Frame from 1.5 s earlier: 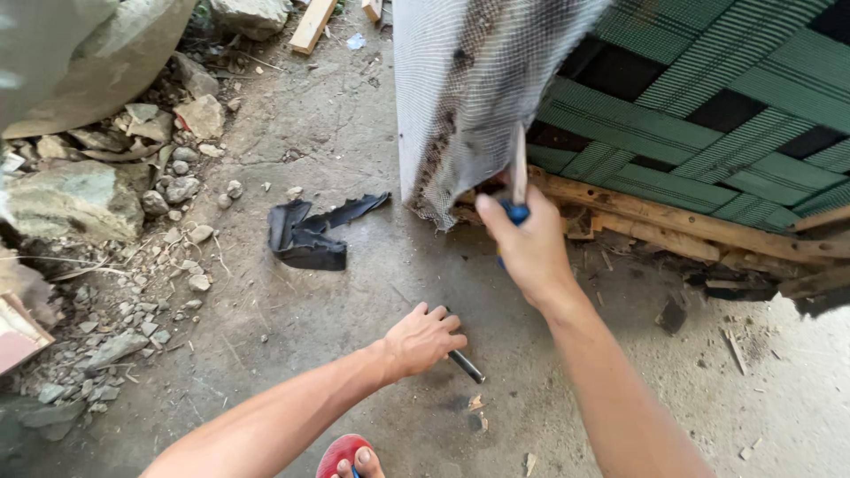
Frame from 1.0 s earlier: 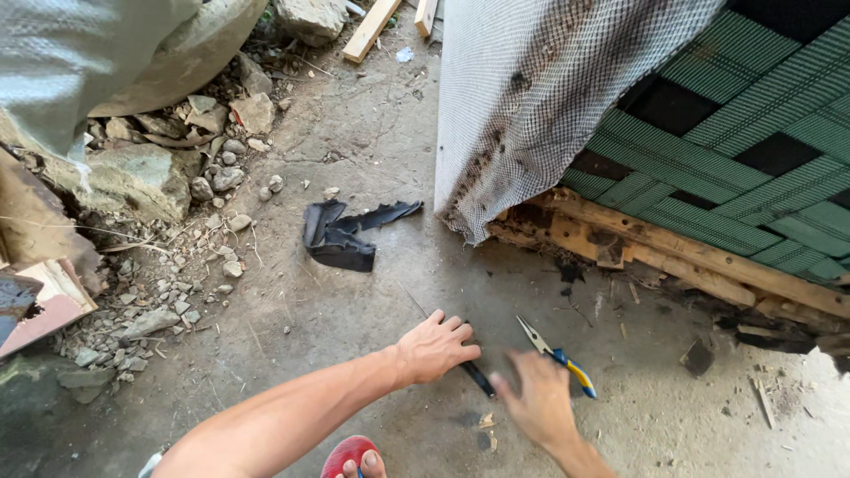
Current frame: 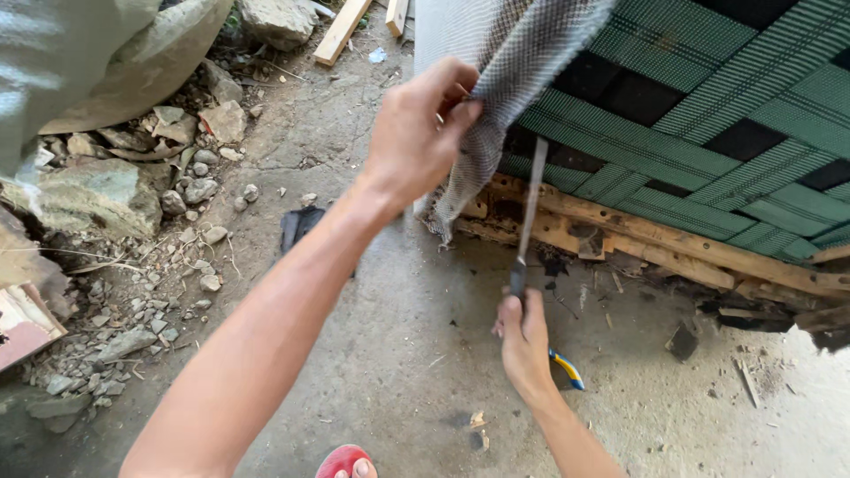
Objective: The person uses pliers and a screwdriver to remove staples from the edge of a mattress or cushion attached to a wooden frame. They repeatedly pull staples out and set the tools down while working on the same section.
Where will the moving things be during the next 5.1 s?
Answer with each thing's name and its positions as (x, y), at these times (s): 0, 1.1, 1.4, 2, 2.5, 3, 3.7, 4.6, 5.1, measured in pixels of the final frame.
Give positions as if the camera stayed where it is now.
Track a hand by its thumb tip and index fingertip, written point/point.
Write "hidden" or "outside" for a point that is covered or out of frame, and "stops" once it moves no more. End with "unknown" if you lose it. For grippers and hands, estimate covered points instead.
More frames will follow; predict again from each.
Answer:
long black-handled screwdriver: (519, 263) (503, 209) (498, 192) (474, 229) hidden hidden hidden hidden (522, 215)
grey woven upholstery fabric: (505, 80) (514, 44) (520, 40) (512, 32) (507, 46) (499, 25) outside outside outside
left hand: (471, 106)/(477, 90) (488, 147)/(474, 142) (473, 140)/(460, 149) (482, 114)/(465, 109) (495, 168)/(492, 138) (499, 163)/(494, 135) (576, 92)/(541, 105) (551, 123)/(530, 138) (541, 133)/(508, 151)
right hand: (511, 299)/(504, 297) (450, 196)/(451, 172) (473, 213)/(460, 215) (462, 249)/(460, 252) (461, 209)/(468, 187) (482, 206)/(468, 211) (486, 185)/(483, 178) (472, 189)/(504, 159) (529, 244)/(491, 258)

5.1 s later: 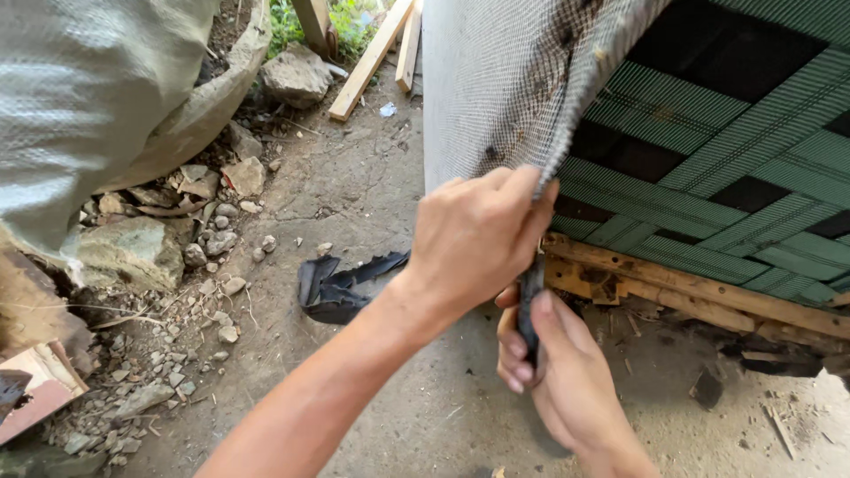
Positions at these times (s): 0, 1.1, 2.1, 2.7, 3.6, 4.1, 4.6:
long black-handled screwdriver: (534, 263) (645, 209) (663, 117) (613, 197) (579, 197) (607, 218) (633, 261)
grey woven upholstery fabric: (518, 93) (530, 73) (539, 65) (533, 65) (531, 71) (545, 65) (543, 87)
left hand: (551, 192)/(519, 208) (581, 144)/(554, 151) (602, 145)/(572, 153) (587, 137)/(560, 143) (583, 143)/(559, 148) (604, 152)/(583, 147) (586, 146)/(590, 130)
right hand: (543, 293)/(505, 305) (650, 245)/(647, 226) (664, 148)/(669, 133) (623, 250)/(582, 256) (586, 216)/(575, 230) (615, 237)/(598, 255) (638, 306)/(661, 256)

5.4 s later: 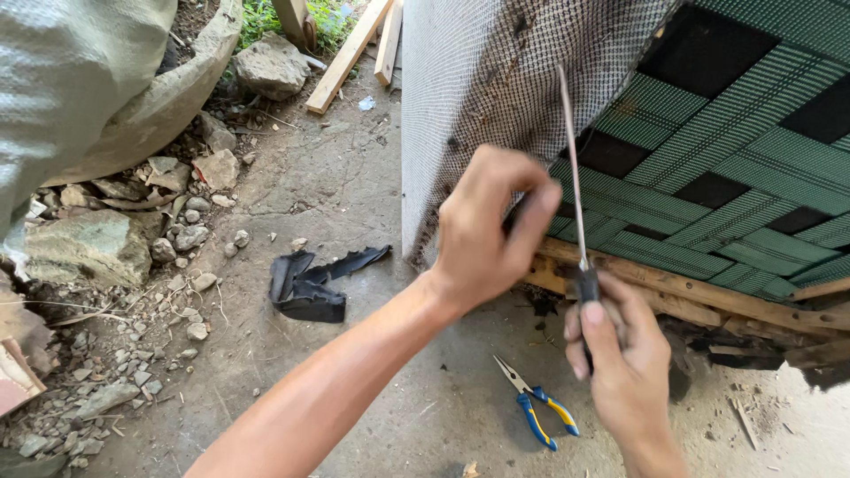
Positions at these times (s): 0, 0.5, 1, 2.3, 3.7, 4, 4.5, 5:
blue and yellow needle-nose pliers: (531, 396) (531, 396) (522, 387) (794, 449) outside (810, 373) (788, 390) (792, 424)
long black-handled screwdriver: (584, 266) (513, 240) (632, 226) (664, 209) (687, 144) (655, 79) (676, 120) (680, 177)
left hand: (555, 182)/(545, 172) (579, 298)/(575, 271) (689, 279)/(657, 266) (742, 247)/(703, 241) (736, 182)/(714, 175) (704, 100)/(698, 105) (721, 146)/(712, 153) (745, 217)/(712, 218)
right hand: (589, 310)/(586, 284) (575, 362)/(587, 322) (515, 414)/(545, 387) (718, 417)/(753, 392) (796, 342)/outside (764, 369)/(829, 334) (744, 381)/(842, 350) (730, 408)/outside

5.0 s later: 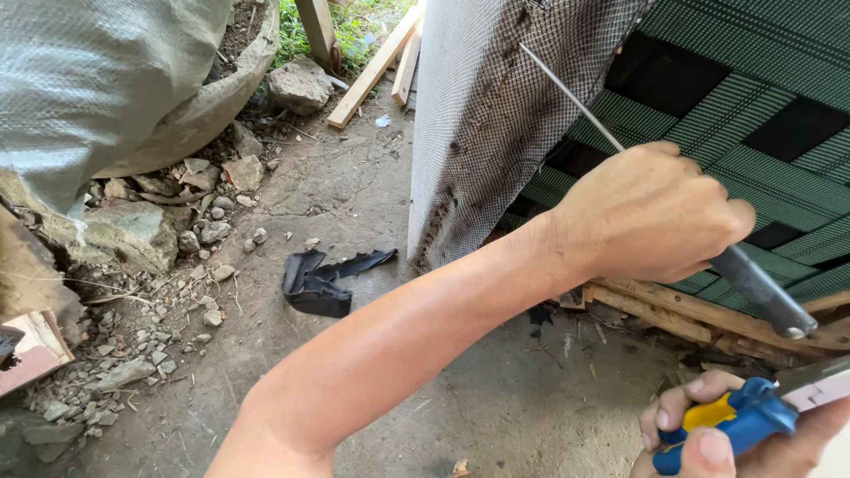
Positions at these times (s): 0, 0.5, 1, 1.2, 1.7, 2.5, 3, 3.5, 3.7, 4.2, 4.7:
blue and yellow needle-nose pliers: (754, 414) (741, 410) (764, 460) (765, 446) (766, 413) (771, 393) (812, 404) (785, 417) (768, 413) (749, 413) (809, 431)
long black-handled screwdriver: (661, 193) (654, 199) (641, 204) (645, 199) (653, 196) (672, 122) (651, 95) (698, 163) (697, 168) (695, 170) (687, 169)
left hand: (720, 230)/(690, 230) (705, 246)/(681, 237) (713, 279)/(668, 253) (729, 290)/(682, 254) (715, 258)/(692, 244) (718, 138)/(712, 143) (701, 109)/(701, 109) (768, 211)/(737, 202) (773, 222)/(743, 209) (769, 246)/(745, 215) (780, 249)/(740, 222)
right hand: (707, 410)/(846, 389) (694, 412)/(833, 375) (719, 424)/outside (732, 429)/outside (728, 401)/(818, 391) (747, 398)/(748, 389) (790, 401)/(764, 398) (743, 419)/(747, 404) (733, 418)/(824, 393) (694, 406)/(808, 385) (758, 388)/(798, 376)

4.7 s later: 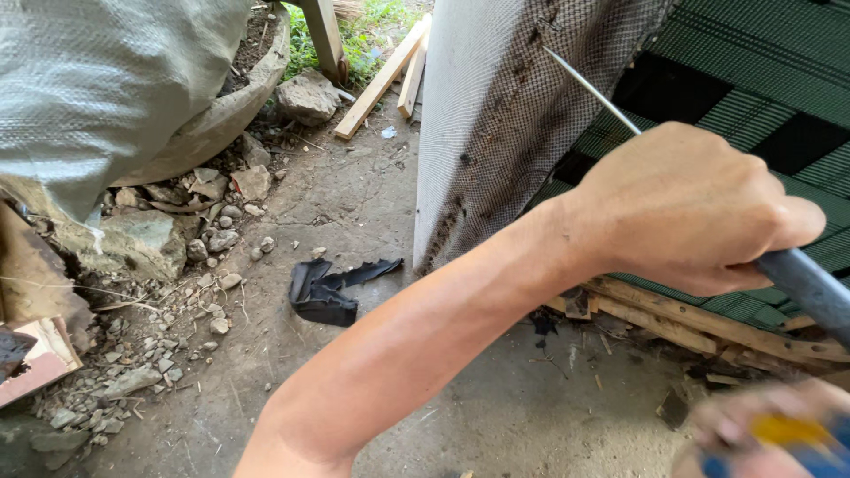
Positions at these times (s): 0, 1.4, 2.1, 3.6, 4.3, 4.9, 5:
blue and yellow needle-nose pliers: (817, 443) (781, 389) (751, 399) (731, 399) (737, 401) stops
long black-handled screwdriver: (691, 182) (673, 165) (657, 220) (663, 224) (662, 224) (657, 223) (655, 222)
left hand: (783, 261)/(744, 234) (713, 193)/(697, 201) (706, 262)/(683, 255) (711, 272)/(692, 266) (717, 269)/(684, 265) (698, 267)/(678, 263) (700, 269)/(675, 264)
right hand: (764, 399)/(804, 388) (756, 396)/(847, 371) (717, 399)/(834, 366) (703, 394)/(801, 350) (703, 392)/(803, 348) (697, 399)/(797, 351) (700, 402)/(797, 356)

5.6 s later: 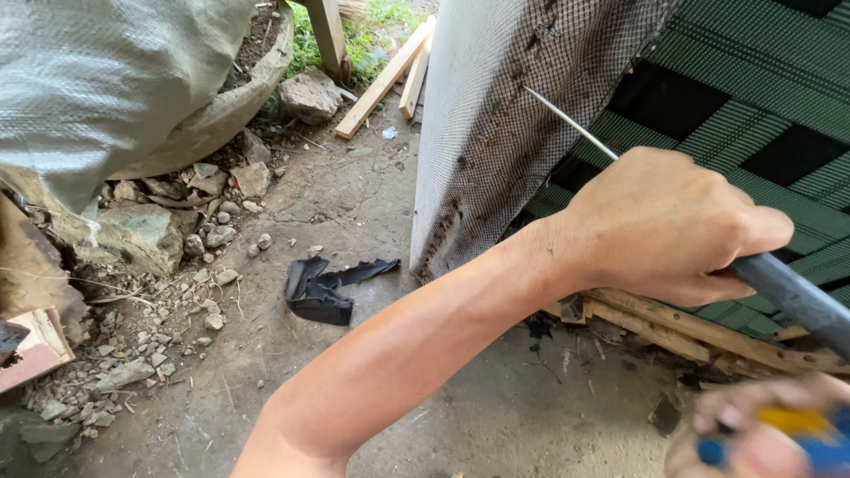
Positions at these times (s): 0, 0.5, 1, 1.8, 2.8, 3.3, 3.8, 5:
blue and yellow needle-nose pliers: (813, 438) (806, 393) (777, 387) (696, 375) (702, 384) (692, 385) (677, 391) hidden
long black-handled screwdriver: (672, 204) (679, 203) (661, 181) (625, 170) (659, 219) (660, 211) (671, 210) (678, 186)
left hand: (773, 284)/(721, 248) (767, 276)/(719, 242) (711, 217)/(693, 212) (660, 200)/(653, 201) (723, 267)/(683, 259) (724, 265)/(688, 252) (731, 265)/(697, 254) (770, 265)/(726, 238)
right hand: (739, 401)/(847, 362) (762, 384)/outside (729, 385)/(829, 372) (671, 379)/(747, 356) (698, 395)/(735, 361) (683, 395)/(728, 359) (651, 405)/(720, 364) (713, 380)/outside

